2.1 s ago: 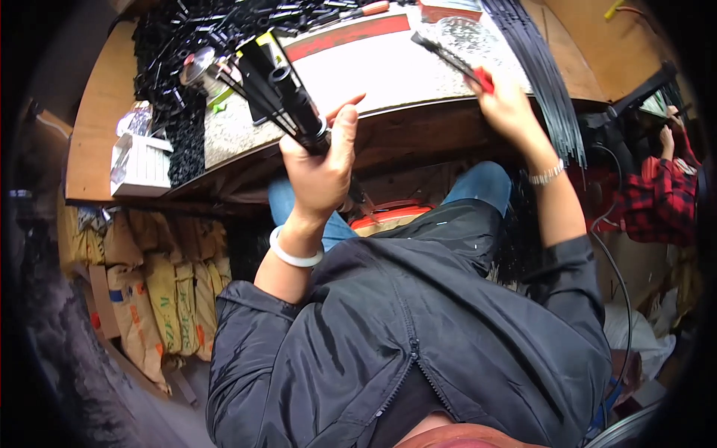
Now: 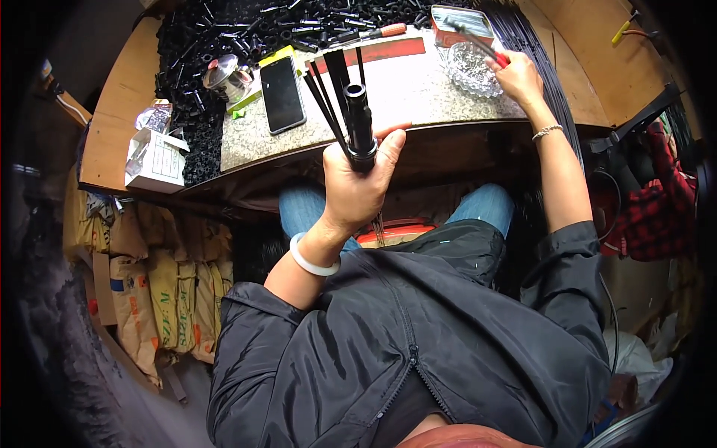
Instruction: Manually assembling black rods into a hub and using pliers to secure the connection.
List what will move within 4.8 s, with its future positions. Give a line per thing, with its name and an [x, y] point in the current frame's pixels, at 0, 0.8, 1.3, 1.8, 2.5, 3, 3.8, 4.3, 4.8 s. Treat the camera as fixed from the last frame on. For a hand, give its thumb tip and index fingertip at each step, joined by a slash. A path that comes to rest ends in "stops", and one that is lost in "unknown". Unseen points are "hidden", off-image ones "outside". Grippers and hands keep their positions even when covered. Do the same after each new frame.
black rod and hub assembly: hidden [372, 140] [357, 145] [355, 146] [355, 145] [318, 132] [322, 133] [314, 129] [249, 137]
red-handled pliers: [479, 45] [395, 188] [417, 247] [395, 245] [389, 240] [416, 102] [404, 170] [400, 147] [411, 96]
right hand: [487, 58]/[496, 60] [420, 134]/[420, 121] [387, 157]/[394, 147] [369, 163]/[379, 150] [368, 160]/[376, 146] [420, 142]/[398, 123] [420, 192]/[421, 204] [422, 177]/[436, 177] [418, 132]/[414, 108]

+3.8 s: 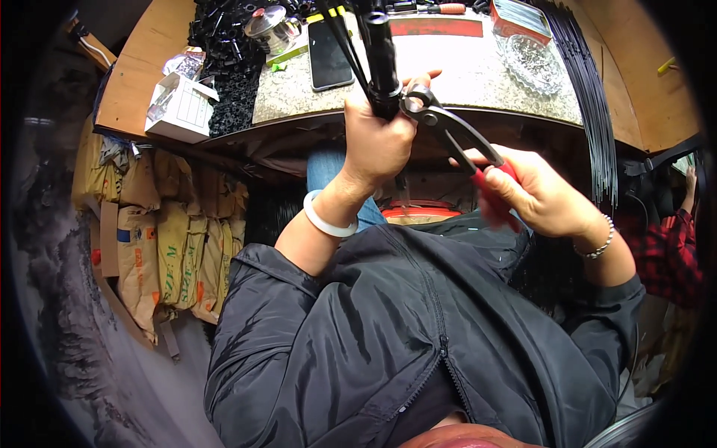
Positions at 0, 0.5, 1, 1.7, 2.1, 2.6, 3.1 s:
black rod and hub assembly: [383, 92] [376, 85] [301, 83] [484, 171] [498, 126] [518, 160] [532, 124]
red-handled pliers: [465, 146] [461, 122] [465, 76] stops
left hand: [424, 83]/[431, 75] [409, 76]/[420, 65] [342, 56]/[357, 43] [484, 160]/[491, 123] [509, 112]/[512, 98] [501, 173]/[500, 121] [244, 100]/[237, 102]
right hand: [482, 171]/[477, 183] [482, 156]/[494, 159] [472, 112]/[472, 87] [457, 157]/[462, 178] [493, 155]/[472, 108] [616, 159]/[578, 150] [521, 130]/[505, 122]

